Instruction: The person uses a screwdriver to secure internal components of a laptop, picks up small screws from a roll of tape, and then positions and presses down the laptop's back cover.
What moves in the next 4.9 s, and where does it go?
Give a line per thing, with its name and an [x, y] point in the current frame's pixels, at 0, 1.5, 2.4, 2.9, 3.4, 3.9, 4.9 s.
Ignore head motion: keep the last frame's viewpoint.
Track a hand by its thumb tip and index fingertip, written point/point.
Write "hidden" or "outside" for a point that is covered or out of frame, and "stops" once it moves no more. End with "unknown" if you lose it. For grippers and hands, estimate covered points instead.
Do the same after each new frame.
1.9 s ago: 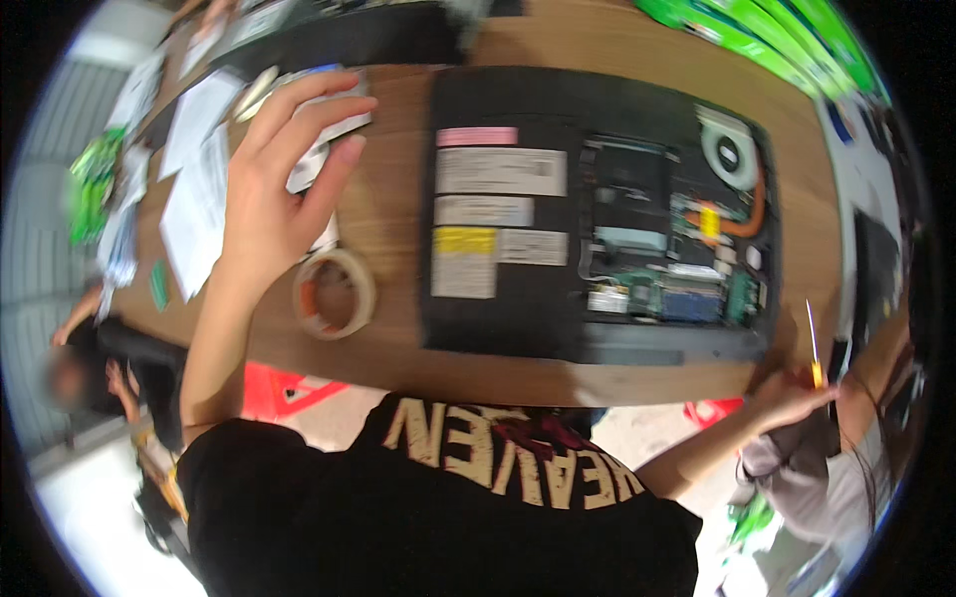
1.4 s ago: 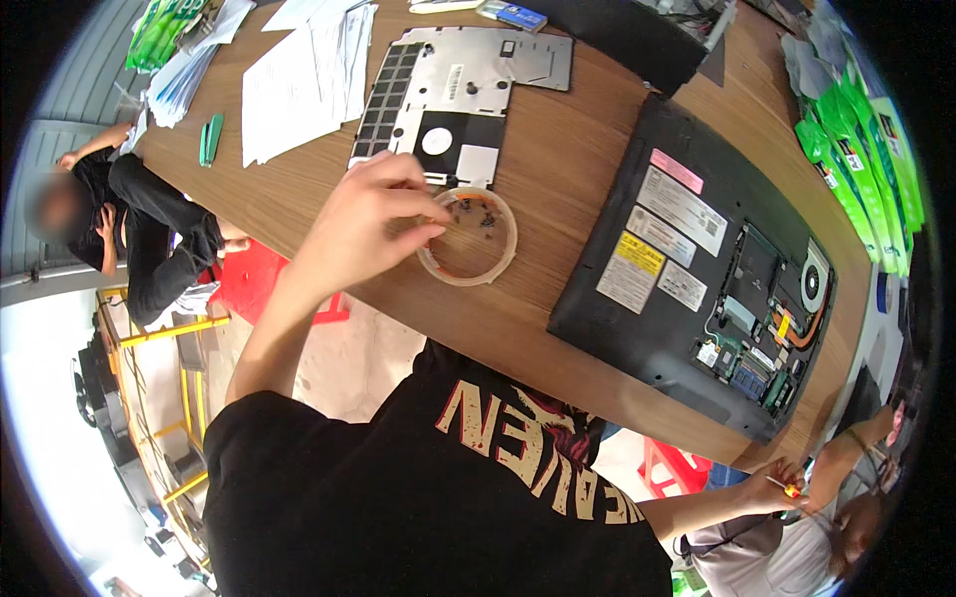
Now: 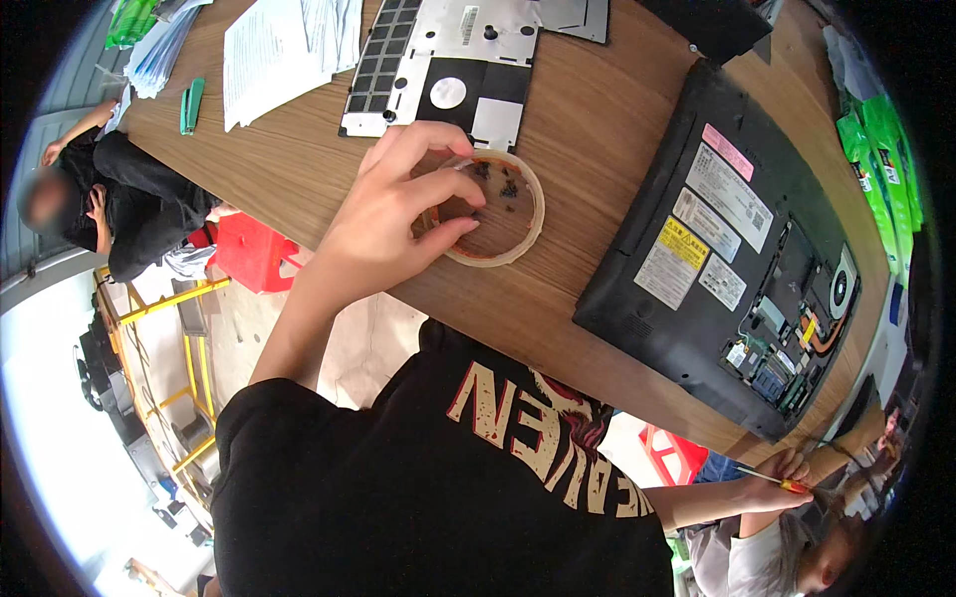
left hand: [465, 220]/[466, 200] [460, 183]/[468, 166] [451, 210]/[464, 203] [461, 186]/[471, 170] [471, 193]/[489, 174] [462, 187]/[480, 173] [479, 172]/[484, 159]

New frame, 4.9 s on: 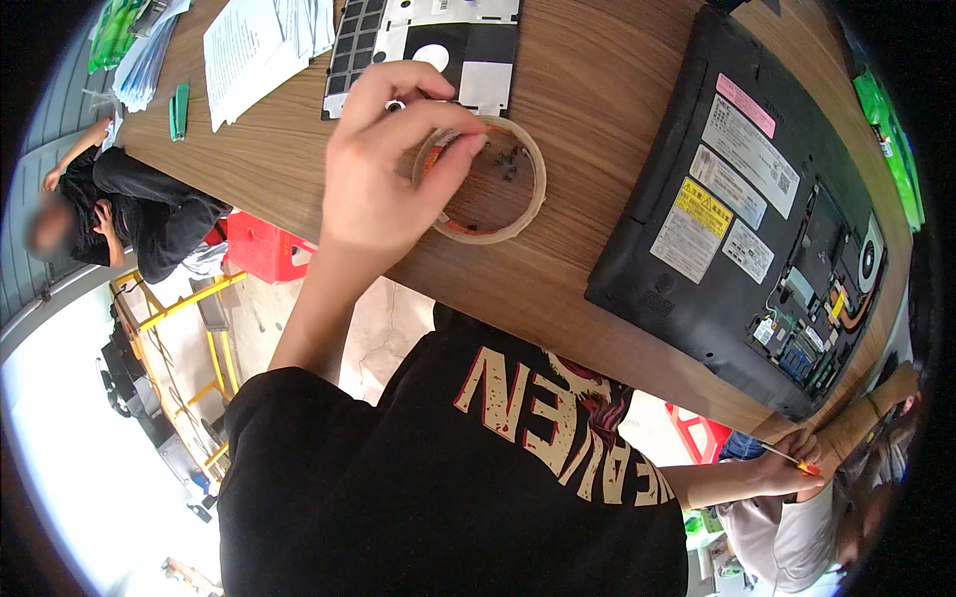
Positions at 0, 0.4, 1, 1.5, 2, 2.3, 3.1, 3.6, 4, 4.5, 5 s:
yellow and red screwdriver: [795, 460] [796, 463] [818, 466] [793, 367] [782, 384] [781, 402] [773, 382] [808, 434] [854, 413] [896, 315] [890, 296]
small black screw: [487, 136] [440, 107] [506, 149] [636, 223] [705, 283] [719, 293] [701, 268] [777, 376] [833, 363] [842, 250] [838, 233]
left hand: [467, 142]/[468, 128] [417, 117]/[424, 103] [472, 151]/[501, 130] [605, 217]/[668, 128] [666, 265]/[713, 209] [680, 266]/[708, 223] [714, 303]/[735, 251] [763, 255]/[785, 237] [801, 236]/[838, 248] [792, 239]/[827, 228] [797, 239]/[823, 220]
right hand: [826, 475]/[806, 467] [825, 483]/[807, 471] [836, 480]/[829, 470] [835, 424]/[841, 359] [812, 417]/[811, 388] [796, 438]/[808, 405] [796, 416]/[796, 388] [823, 463]/[828, 441] [865, 448]/[866, 424] unknown

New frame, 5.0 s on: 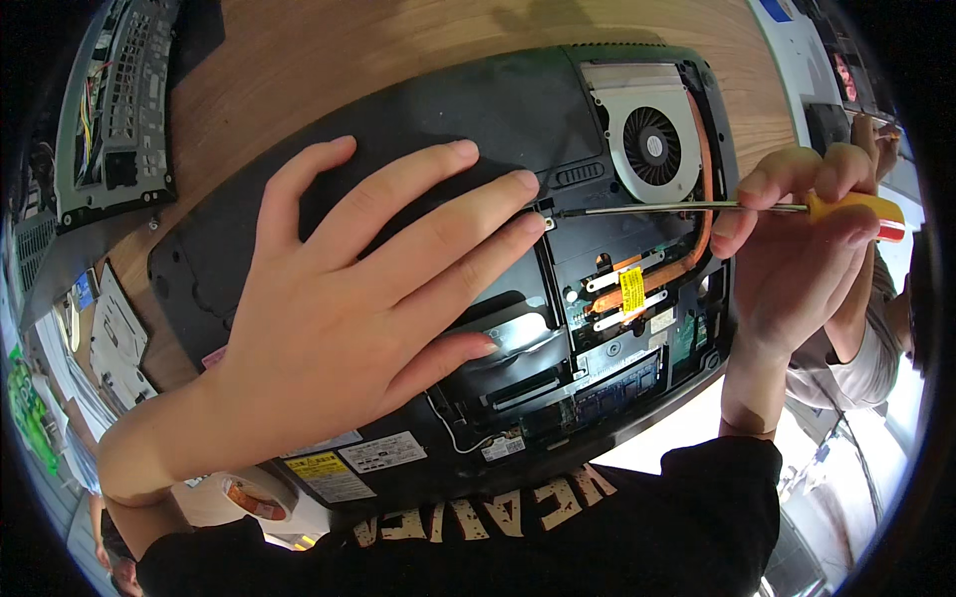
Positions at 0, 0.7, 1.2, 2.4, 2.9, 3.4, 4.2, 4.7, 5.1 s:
yellow and red screwdriver: [765, 207] [755, 221] [758, 248] [715, 350] [711, 348] [706, 344] [732, 334] [759, 300] [797, 200]
right hand: [882, 230]/[810, 173] [881, 257]/[806, 182] [860, 376]/[815, 235] [720, 498]/[765, 393] [715, 496]/[765, 403] [717, 492]/[768, 396] [764, 491]/[805, 365] [803, 434]/[810, 272] [770, 182]/[824, 137]

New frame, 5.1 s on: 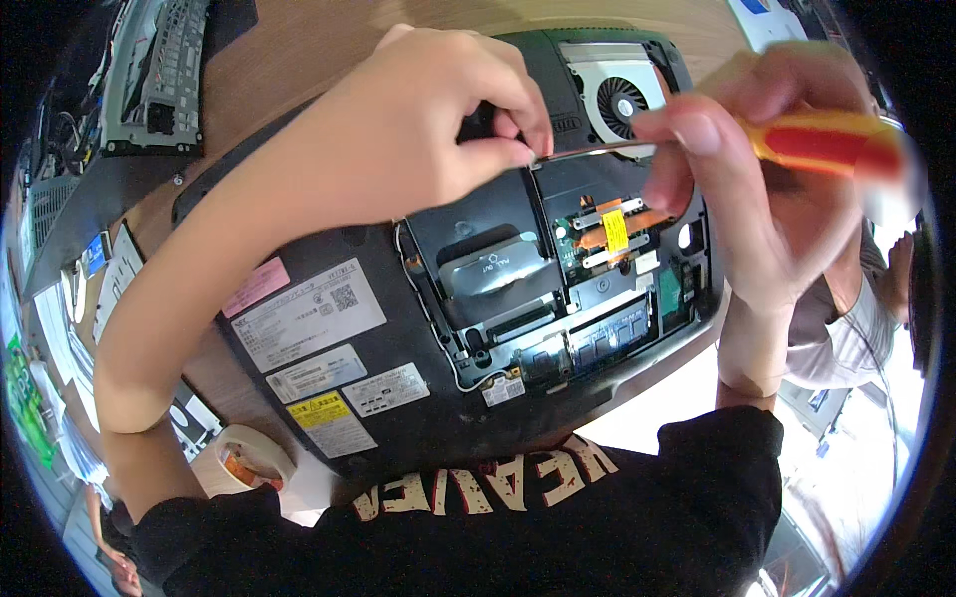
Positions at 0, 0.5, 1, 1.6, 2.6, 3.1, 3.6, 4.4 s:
yellow and red screwdriver: [717, 137] [631, 99] [653, 86] [655, 100] [647, 141] [613, 106] [632, 152] [705, 176]
small black screw: [538, 160] [499, 142] [507, 134] [508, 126] [509, 137] [508, 133] [515, 142] hidden
left hand: [513, 151]/[521, 130] [490, 149]/[480, 128] [487, 120]/[477, 101] [457, 103]/[462, 91] [455, 107]/[459, 92] [456, 109]/[456, 94] [450, 113]/[455, 97] [441, 93]/[440, 78]
right hand: [691, 125]/[737, 89] [559, 72]/[649, 66] [617, 53]/outside [656, 46]/[744, 59] [624, 102]/[733, 41] [601, 35]/[707, 14] [638, 75]/[741, 59] [800, 179]/[791, 101]

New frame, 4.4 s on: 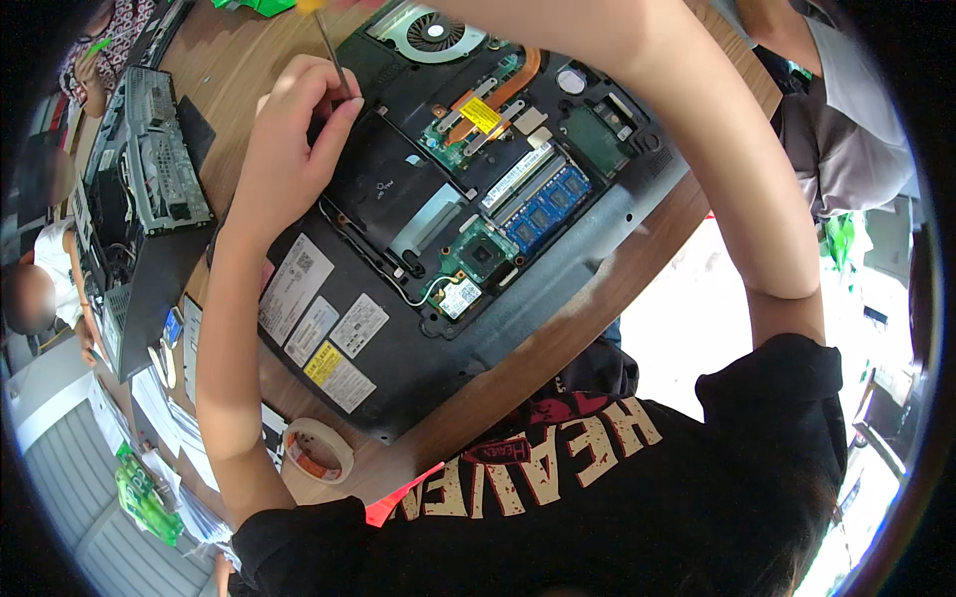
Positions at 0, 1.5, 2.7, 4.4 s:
yellow and red screwdriver: [315, 12] [780, 380] [504, 344] [560, 426]
left hand: [355, 104]/[346, 94] [551, 390]/[543, 371] [419, 498]/[396, 501] [427, 498]/[415, 497]
right hand: outside [775, 380]/[773, 381] [488, 368]/[427, 358] [513, 384]/[462, 368]

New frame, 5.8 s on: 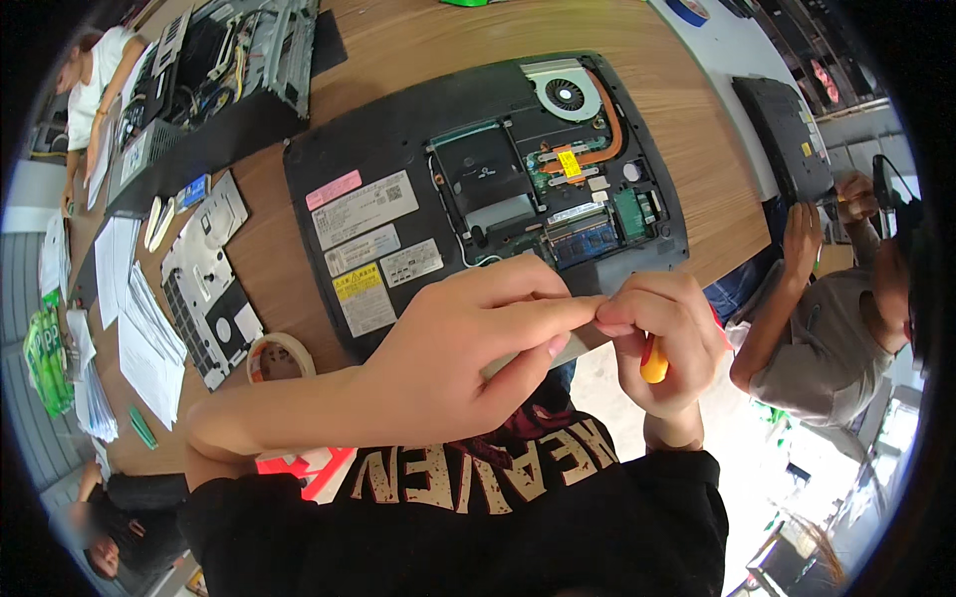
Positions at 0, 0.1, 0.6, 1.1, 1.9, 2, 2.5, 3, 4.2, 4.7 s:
yellow and red screwdriver: [653, 352] [659, 345] [693, 269] [668, 234] [692, 270] [696, 274] [703, 287] [714, 284] [707, 280] [699, 323]
metal hard drive caddy with black pull tab: [484, 179] [484, 179] [484, 179] [490, 185] [494, 184] [497, 187] [493, 185] [510, 183] [588, 296] [570, 311]
left hand: [551, 338]/[589, 312] [558, 316]/[593, 298] [485, 139]/[504, 118] [495, 137]/[502, 122] [499, 147]/[518, 138] [500, 160]/[525, 153] [504, 152]/[518, 145] [523, 143]/[554, 105] [611, 249]/[635, 164] [621, 267]/[646, 170]
right hand: [603, 312]/[610, 301] [612, 303]/[621, 293] [659, 247]/[663, 227] [629, 208]/[630, 191] [656, 238]/[663, 223] [661, 244]/[669, 227] [671, 258]/[682, 241] [676, 240]/[689, 230] [641, 251]/[664, 237] [633, 260]/[653, 251]

